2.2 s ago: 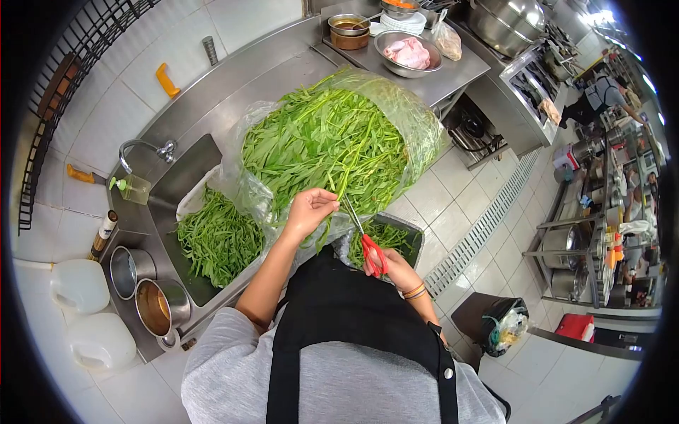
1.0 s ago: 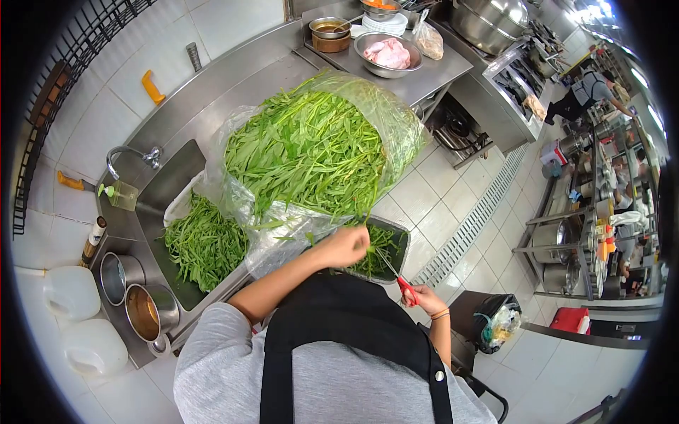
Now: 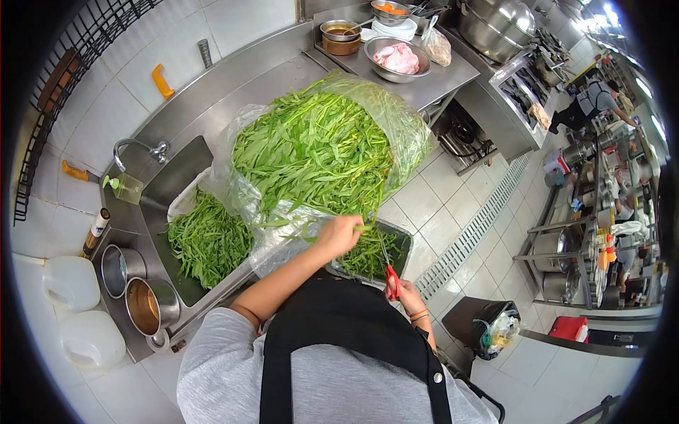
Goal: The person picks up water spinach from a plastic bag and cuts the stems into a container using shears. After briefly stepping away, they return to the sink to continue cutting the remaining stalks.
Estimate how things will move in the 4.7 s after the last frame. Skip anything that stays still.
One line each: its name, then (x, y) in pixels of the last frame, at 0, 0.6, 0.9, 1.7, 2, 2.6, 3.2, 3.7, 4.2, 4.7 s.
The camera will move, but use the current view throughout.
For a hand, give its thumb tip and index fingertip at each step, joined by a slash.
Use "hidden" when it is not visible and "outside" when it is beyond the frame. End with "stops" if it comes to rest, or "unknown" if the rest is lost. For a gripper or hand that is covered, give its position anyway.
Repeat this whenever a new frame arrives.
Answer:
red-handled shears: (389, 270) (384, 207) (386, 249) (390, 273) (393, 275) (395, 271) (396, 259) (403, 264) (375, 235) (350, 210)
bunch of water spinach: (363, 228) (332, 181) (333, 202) (359, 237) (228, 212) hidden hidden hidden hidden hidden
bunch of water spinach: hidden hidden hidden hidden hidden hidden hidden hidden (343, 191) (305, 162)
left hand: (358, 232)/(358, 229) (330, 184)/(325, 176) (340, 206)/(333, 200) (362, 244)/(358, 234) (231, 220)/(220, 204) (287, 219)/(283, 216) (345, 212)/(341, 205) (348, 165)/(343, 157) (343, 197)/(339, 185) (308, 170)/(302, 153)
right hand: (390, 278)/(387, 293) (379, 218)/(397, 233) (387, 259)/(394, 276) (387, 279)/(390, 294) (389, 274)/(390, 294) (392, 275)/(396, 292) (392, 265)/(395, 282) (397, 268)/(401, 285) (372, 247)/(372, 259) (347, 219)/(350, 236)

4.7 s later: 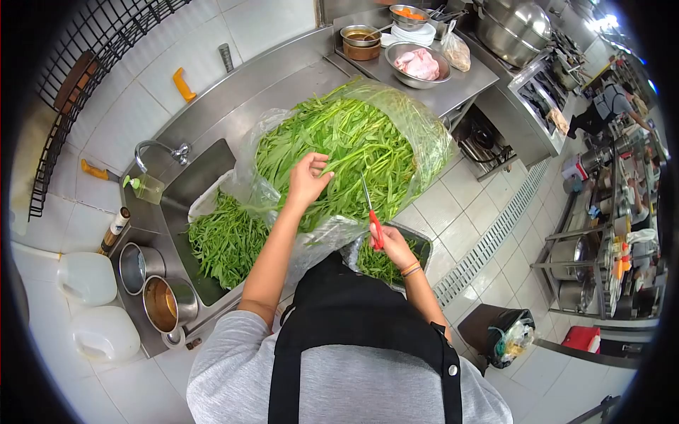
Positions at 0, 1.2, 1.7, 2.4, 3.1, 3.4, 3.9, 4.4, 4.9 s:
red-handled shears: (372, 216) (392, 227) (389, 223) (388, 230) (380, 232) (378, 230) (379, 229) (369, 209) (379, 229)
bunch of water spinach: (329, 167) (366, 193) (358, 192) (337, 198) (331, 220) (336, 209) (337, 210) (305, 200) (324, 204)
left hand: (332, 175)/(326, 159) (374, 198)/(366, 190) (363, 196)/(355, 184) (352, 205)/(337, 199) (348, 236)/(362, 211) (355, 210)/(348, 199) (356, 209)/(351, 201) (319, 190)/(313, 192) (347, 197)/(336, 187)
right hand: (370, 225)/(372, 241) (392, 232)/(389, 250) (388, 228)/(387, 248) (387, 235)/(387, 254) (378, 241)/(382, 256) (377, 239)/(379, 253) (380, 235)/(380, 252) (366, 216)/(374, 235) (375, 235)/(384, 253)

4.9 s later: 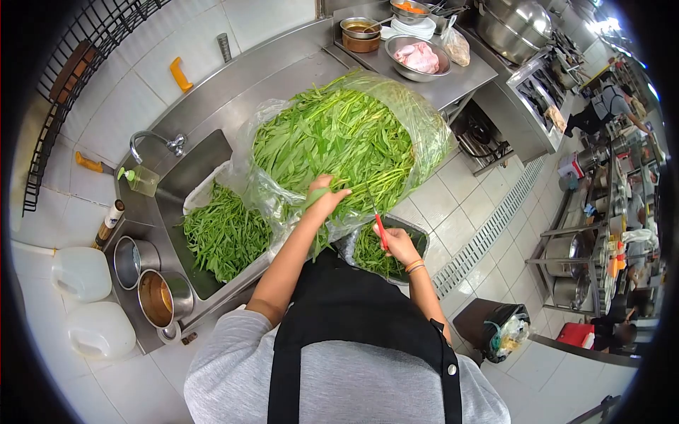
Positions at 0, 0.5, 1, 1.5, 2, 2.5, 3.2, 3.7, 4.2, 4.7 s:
red-handled shears: (378, 220) (372, 219) (386, 213) (388, 228) (377, 236) (366, 224) (382, 173) (418, 243) (399, 231) (436, 234)
bunch of water spinach: (323, 195) (329, 197) (206, 191) hidden hidden hidden hidden hidden hidden hidden
water spinach stalk: hidden hidden hidden (338, 202) (330, 190) (328, 198) (205, 201) hidden hidden hidden
water spinach stalk: hidden hidden hidden hidden hidden hidden hidden hidden (360, 166) (366, 204)
left hand: (346, 188)/(335, 178) (349, 193)/(337, 182) (207, 174)/(203, 174) (338, 204)/(334, 202) (328, 184)/(329, 186) (325, 194)/(327, 195) (204, 197)/(204, 193) (353, 157)/(351, 154) (356, 167)/(357, 166) (365, 205)/(358, 201)
right hand: (375, 227)/(383, 245) (369, 226)/(375, 241) (385, 220)/(383, 237) (386, 239)/(385, 255) (382, 246)/(378, 262) (366, 234)/(371, 250) (379, 195)/(391, 190) (411, 255)/(422, 259) (390, 245)/(397, 251) (421, 244)/(429, 251)

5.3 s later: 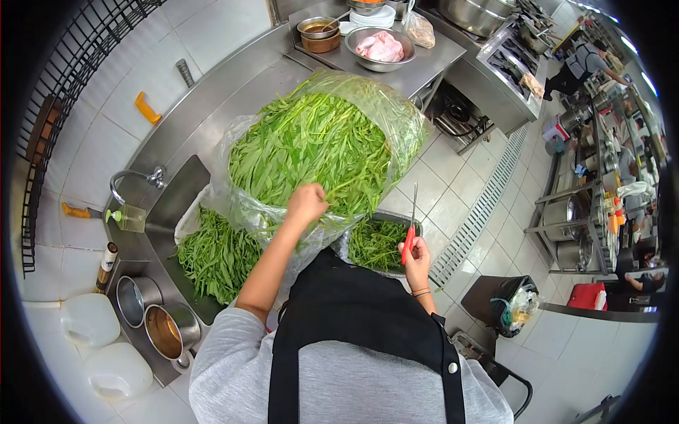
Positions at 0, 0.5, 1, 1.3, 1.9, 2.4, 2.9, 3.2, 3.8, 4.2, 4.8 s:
red-handled shears: (411, 230) (422, 234) (431, 252) (412, 246) (396, 364) (407, 327) (391, 333) (399, 324) (403, 285) (390, 218) (358, 208)
water spinach stalk: hidden hidden hidden hidden hidden hidden hidden (324, 176) (309, 141) (300, 154) (323, 162)
left hand: (324, 205)/(321, 200) (348, 194)/(345, 183) (376, 182)/(371, 175) (376, 196)/(372, 168) (372, 200)/(369, 170) (370, 199)/(369, 170) (352, 187)/(356, 177) (325, 174)/(327, 167) (311, 144)/(308, 135) (301, 147)/(301, 144) (318, 162)/(316, 155)
right hand: (399, 245)/(410, 249) (410, 247)/(422, 258) (420, 262)/(425, 273) (408, 260)/(414, 270) (396, 359)/(386, 366) (406, 325)/(396, 335) (390, 329)/(383, 340) (397, 323)/(390, 335) (399, 285)/(401, 297) (388, 227)/(385, 241) (359, 208)/(353, 233)

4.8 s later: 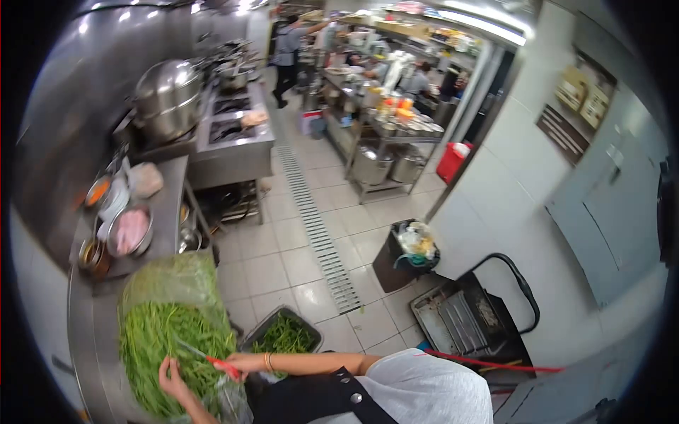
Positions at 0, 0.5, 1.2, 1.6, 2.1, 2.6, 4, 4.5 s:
red-handled shears: (214, 361) (232, 350) (267, 349) (295, 349) (289, 343) (247, 352) (258, 355) (237, 361)
water spinach stalk: (173, 355) (202, 352) (236, 345) (211, 370) hidden hidden hidden hidden
bunch of water spinach: hidden hidden hidden hidden hidden hidden (158, 352) (175, 359)
left hand: (170, 359)/(166, 356) (202, 355)/(200, 352) (236, 349)/(235, 345) (198, 357)/(198, 350) outside (132, 328)/(128, 325) (162, 348)/(155, 352) (177, 353)/(173, 358)
right hand: (214, 362)/(233, 377) (234, 352)/(253, 369) (273, 353)/(286, 365) (292, 353)/(306, 360) (286, 344)/(302, 353) (253, 362)/(270, 362) (264, 362)/(276, 368) (244, 369)/(257, 373)

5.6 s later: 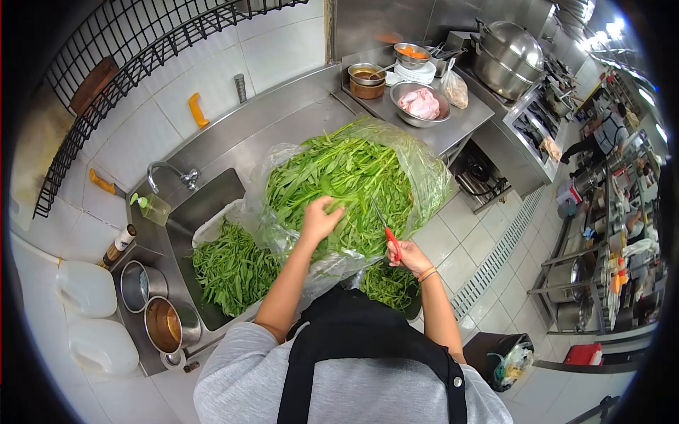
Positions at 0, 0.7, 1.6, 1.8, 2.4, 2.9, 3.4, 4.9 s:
red-handled shears: (388, 233) (364, 245) (357, 248) (361, 236) (373, 242) (368, 235) (367, 249) (370, 202)
bunch of water spinach: (336, 204) (320, 214) (250, 229) (239, 249) hidden hidden hidden hidden
bunch of water spinach: hidden hidden hidden hidden (340, 184) (334, 217) (321, 218) (348, 178)
left hand: (342, 208)/(335, 202) (326, 216)/(318, 211) (249, 231)/(240, 225) (228, 231)/(216, 223) (342, 186)/(338, 181) (339, 219)/(337, 212) (330, 211)/(327, 210) (352, 184)/(343, 175)
right hand: (387, 243)/(390, 253) (371, 247)/(367, 270) (354, 260)/(358, 272) (359, 243)/(361, 262) (368, 249)/(379, 270) (371, 240)/(370, 265) (365, 258)/(371, 274) (370, 200)/(376, 224)

